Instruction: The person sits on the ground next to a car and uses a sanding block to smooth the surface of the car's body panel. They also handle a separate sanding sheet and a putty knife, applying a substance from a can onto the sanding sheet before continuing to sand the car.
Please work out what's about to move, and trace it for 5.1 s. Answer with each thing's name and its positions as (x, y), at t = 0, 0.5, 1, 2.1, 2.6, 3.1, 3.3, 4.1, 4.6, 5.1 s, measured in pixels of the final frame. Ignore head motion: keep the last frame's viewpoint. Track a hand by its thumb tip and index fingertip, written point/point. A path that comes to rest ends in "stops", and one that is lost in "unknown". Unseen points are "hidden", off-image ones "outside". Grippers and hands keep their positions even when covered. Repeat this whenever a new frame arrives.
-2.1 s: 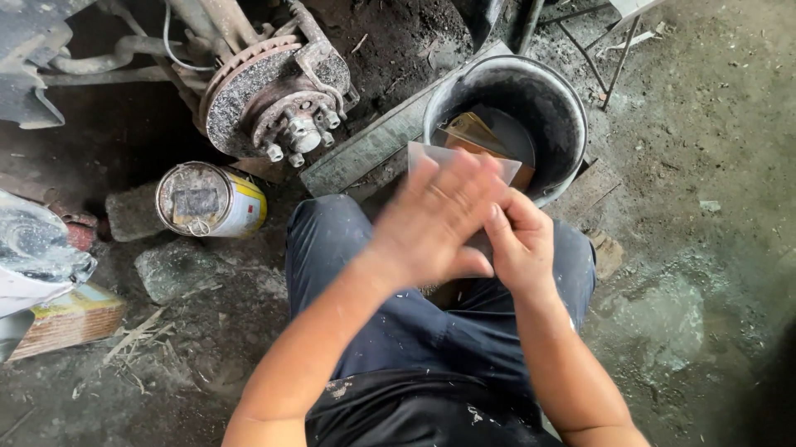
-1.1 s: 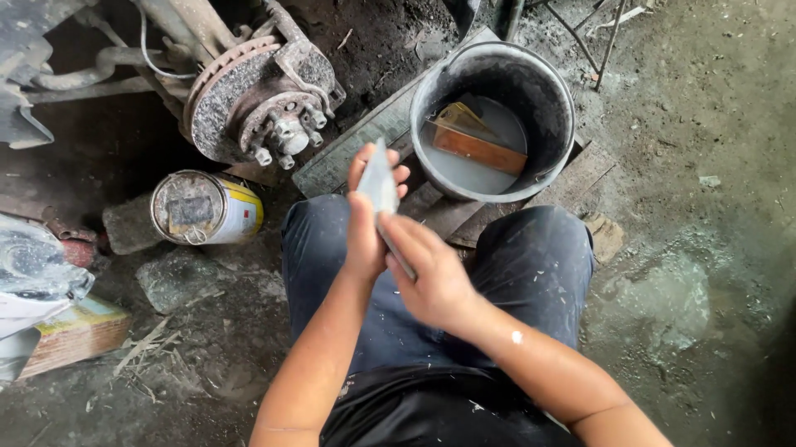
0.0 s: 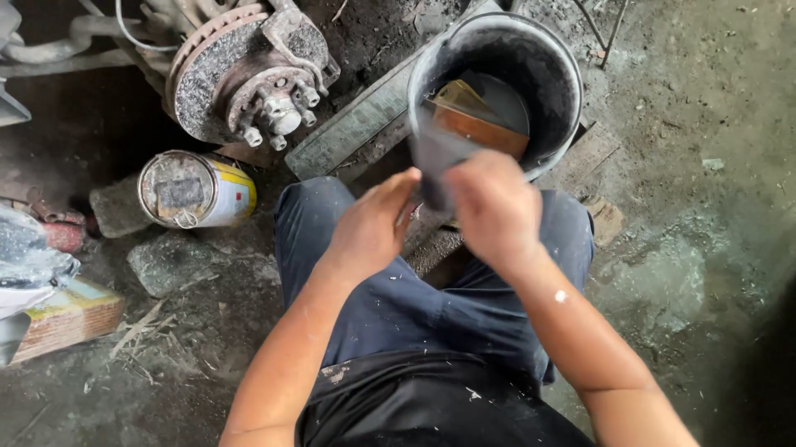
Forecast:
larger metal putty spreader: (442, 159) (419, 216) (521, 147) (482, 262) (405, 228) outside outside outside outside outside
smaller metal putty spreader: hidden hidden hidden (491, 210) (424, 146) outside outside outside hidden hidden
left hand: (401, 202)/(406, 170) (350, 178)/(369, 176) (376, 185)/(369, 187) (501, 341)/(472, 297) outside outside outside outside outside outside
right hand: (455, 181)/(451, 177) (442, 229)/(442, 218) (543, 141)/(526, 146) (515, 201)/(480, 220) (464, 137)/(423, 137) outside unknown

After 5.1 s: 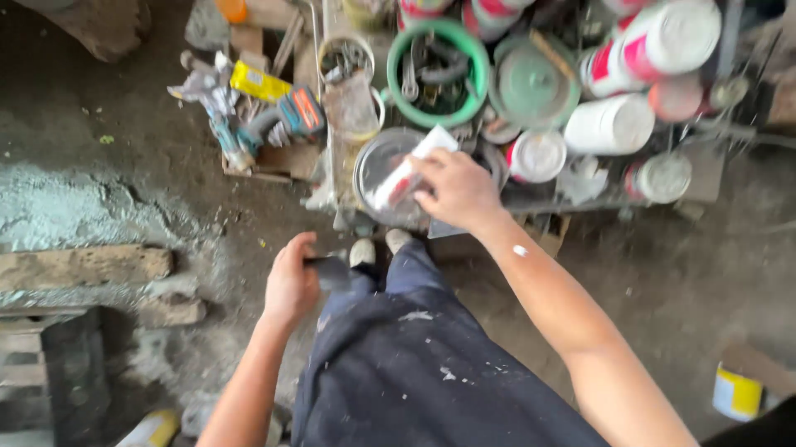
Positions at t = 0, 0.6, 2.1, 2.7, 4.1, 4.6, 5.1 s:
larger metal putty spreader: (328, 272) (358, 357) (268, 407) (242, 410) (321, 360) (243, 402) (202, 413)
smaller metal putty spreader: (448, 226) (412, 281) (429, 330) hidden (377, 394) (323, 355) (327, 352)
white and red hardener tube: (412, 169) (366, 248) (467, 257) stops
round metal can lid: (398, 176) (367, 259) (454, 266) stops
left hand: (308, 266)/(314, 238) (346, 317)/(347, 292) (250, 399)/(251, 390) (198, 418)/(208, 399) (295, 369)/(299, 338) (199, 417)/(213, 379) (163, 446)/(178, 406)
right hand: (419, 197)/(410, 161) (381, 271)/(382, 242) (444, 331)/(426, 301) (379, 289)/(375, 285) (392, 412)/(393, 421) (356, 354)/(328, 365) (329, 314)/(318, 308)

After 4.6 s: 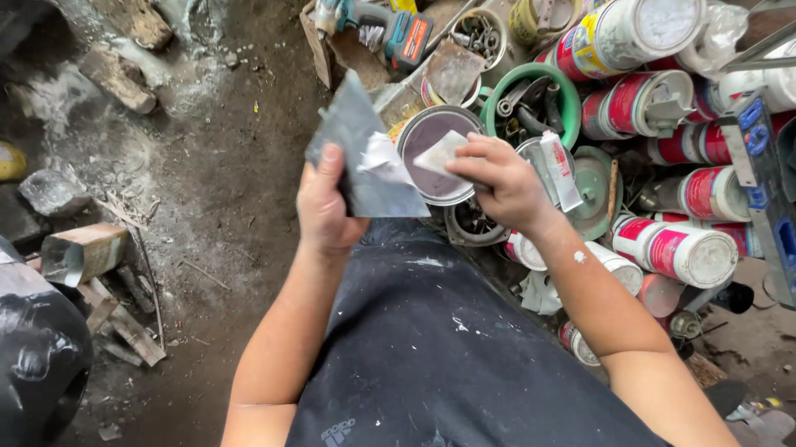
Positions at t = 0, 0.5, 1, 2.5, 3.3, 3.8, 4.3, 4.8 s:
larger metal putty spreader: (364, 159) (321, 152) (361, 140) (411, 177) (411, 145) (419, 178) (428, 151) (413, 149)
smaller metal putty spreader: (448, 159) (452, 159) (455, 159) (466, 162) (475, 188) (513, 149) (454, 171) (472, 184)
left hand: (332, 145)/(348, 126) (285, 157)/(304, 135) (337, 124)/(347, 115) (383, 146)/(401, 129) (372, 131)/(387, 108) (390, 147)/(410, 130) (417, 164)/(424, 137) (381, 137)/(387, 112)
right hand: (472, 177)/(452, 167) (425, 157)/(415, 148) (476, 177)/(464, 156) (466, 189)/(465, 176) (484, 203)/(476, 168) (530, 161)/(535, 115) (447, 214)/(419, 190) (475, 211)/(462, 173)

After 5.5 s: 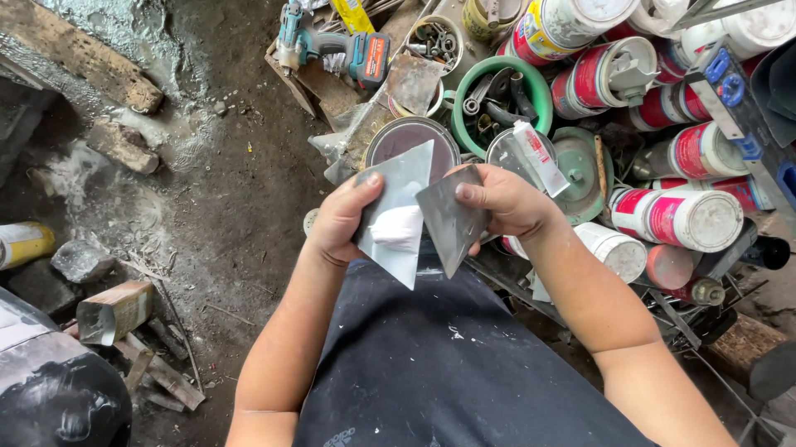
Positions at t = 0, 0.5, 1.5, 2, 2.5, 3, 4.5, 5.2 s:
larger metal putty spreader: (396, 214) (365, 195) (337, 199) (307, 188) (314, 180) (314, 182) (341, 217) (344, 221)
smaller metal putty spreader: (453, 217) (425, 116) (328, 137) (304, 119) (309, 116) (298, 120) (333, 154) (340, 157)
white and red hardener tube: (539, 158) (539, 158) (542, 135) (545, 112) (566, 115) (452, 94) (354, 180) (374, 181)
round metal can lid: (520, 161) (520, 161) (509, 155) (499, 133) (505, 127) (399, 137) (348, 152) (348, 152)
left hand: (373, 173)/(401, 172) (341, 172)/(364, 138) (302, 181)/(322, 169) (272, 174)/(289, 163) (279, 169)/(296, 157) (276, 175)/(292, 161) (314, 196)/(333, 186) (320, 200)/(338, 188)
right hand: (467, 185)/(448, 185) (463, 115)/(433, 100) (532, 146)/(554, 127) (527, 121)/(549, 106) (543, 116)/(568, 101) (443, 102)/(457, 84) (374, 185)/(365, 175) (385, 189)/(379, 180)

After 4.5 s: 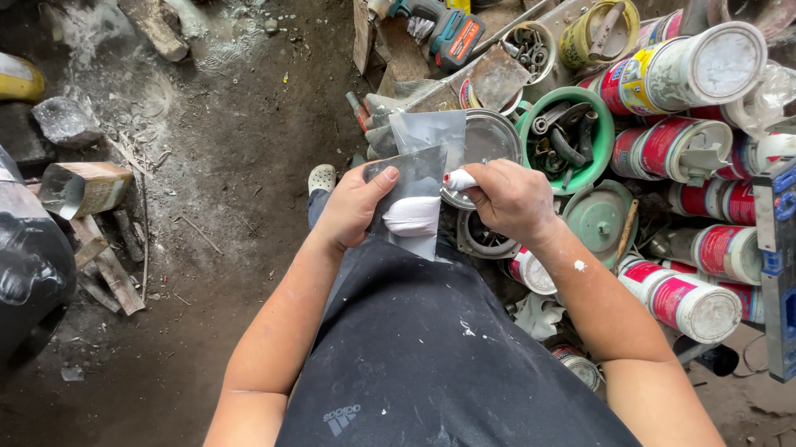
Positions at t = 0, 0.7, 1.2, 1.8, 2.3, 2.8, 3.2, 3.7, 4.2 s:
larger metal putty spreader: (408, 201) (409, 206) (413, 204) (368, 185) (342, 204) (143, 334) (71, 396) (122, 357) (116, 348)
smaller metal putty spreader: (429, 137) (435, 143) (442, 141) (374, 106) (322, 76) (115, 302) (164, 333) (141, 309) (132, 335)
white and red hardener tube: (479, 180) (487, 186) (491, 186) (515, 154) (446, 172) hidden hidden hidden hidden
left hand: (394, 171)/(410, 167) (399, 177)/(414, 171) (410, 181)/(423, 166) (339, 158)/(364, 144) (292, 197)/(310, 166) (142, 354)/(114, 331) (111, 404)/(59, 408) (88, 398)/(78, 365) (113, 374)/(99, 351)
right hand: (463, 186)/(462, 173) (469, 193)/(469, 182) (474, 194)/(471, 182) (473, 166)/(450, 144) (358, 84)/(338, 75) (180, 317)/(105, 313) (235, 351)/(194, 370) (201, 313)/(154, 330) (208, 355)/(163, 373)

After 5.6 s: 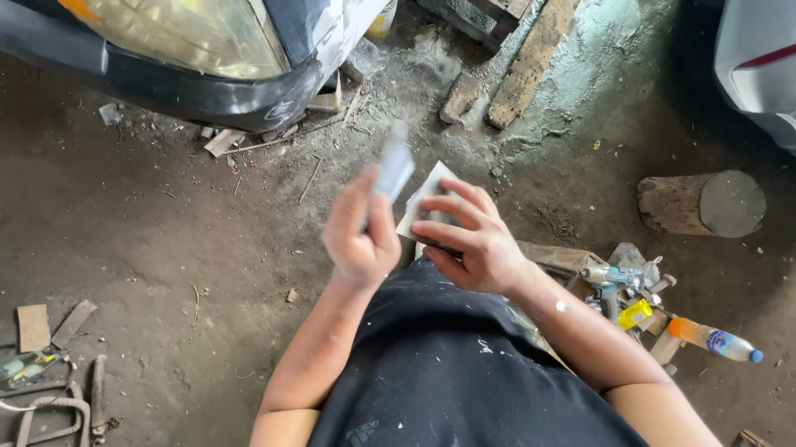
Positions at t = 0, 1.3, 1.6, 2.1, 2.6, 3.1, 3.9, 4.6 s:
larger metal putty spreader: (391, 171) (398, 173) (394, 177) (418, 190) (397, 189) (390, 174) (421, 191) (397, 172)
smaller metal putty spreader: (430, 205) (448, 185) (443, 191) (465, 170) (450, 215) (439, 209) (449, 216) (469, 187)
left hand: (378, 194)/(372, 169) (378, 178)/(381, 158) (377, 177)/(380, 158) (403, 201)/(403, 177) (382, 183)/(390, 167) (370, 188)/(361, 162) (410, 203)/(412, 179) (375, 173)/(375, 150)
right hand: (432, 252)/(417, 229) (433, 244)/(421, 216) (440, 244)/(429, 214) (454, 217)/(448, 181) (455, 271)/(441, 243) (434, 257)/(422, 235) (432, 263)/(420, 240) (456, 236)/(444, 212)

